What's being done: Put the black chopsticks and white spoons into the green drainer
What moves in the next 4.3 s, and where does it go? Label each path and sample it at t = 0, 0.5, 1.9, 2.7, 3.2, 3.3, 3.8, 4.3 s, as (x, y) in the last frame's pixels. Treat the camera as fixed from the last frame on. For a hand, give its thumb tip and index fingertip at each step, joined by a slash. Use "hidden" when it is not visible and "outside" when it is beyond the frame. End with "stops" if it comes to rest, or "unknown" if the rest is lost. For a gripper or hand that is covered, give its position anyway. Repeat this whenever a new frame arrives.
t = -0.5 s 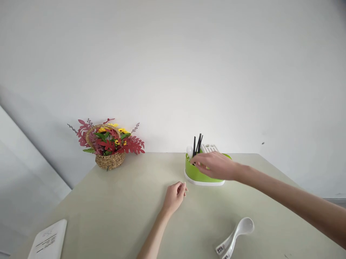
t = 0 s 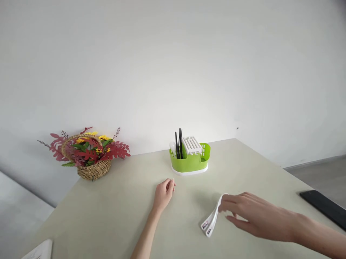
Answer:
white plastic spoon: (216, 214) (216, 214) (219, 221) (215, 221) (198, 193) (197, 181) (194, 151) (185, 153)
left hand: (174, 180)/(175, 189) (176, 182)/(176, 191) (176, 184)/(176, 193) (176, 184)/(176, 193) stops
right hand: (230, 214)/(220, 218) (239, 202)/(222, 198) (230, 200)/(219, 205) (227, 204)/(216, 206) (216, 194)/(207, 186) (214, 187)/(205, 176) (202, 156)/(201, 151) (185, 155)/(188, 151)

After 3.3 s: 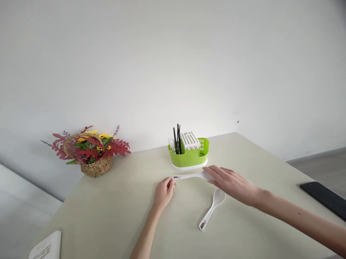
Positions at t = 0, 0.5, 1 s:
white plastic spoon: (194, 176) (190, 146) (181, 149)
right hand: (210, 181)/(202, 171) (199, 151)/(198, 146) (182, 150)/(185, 147)

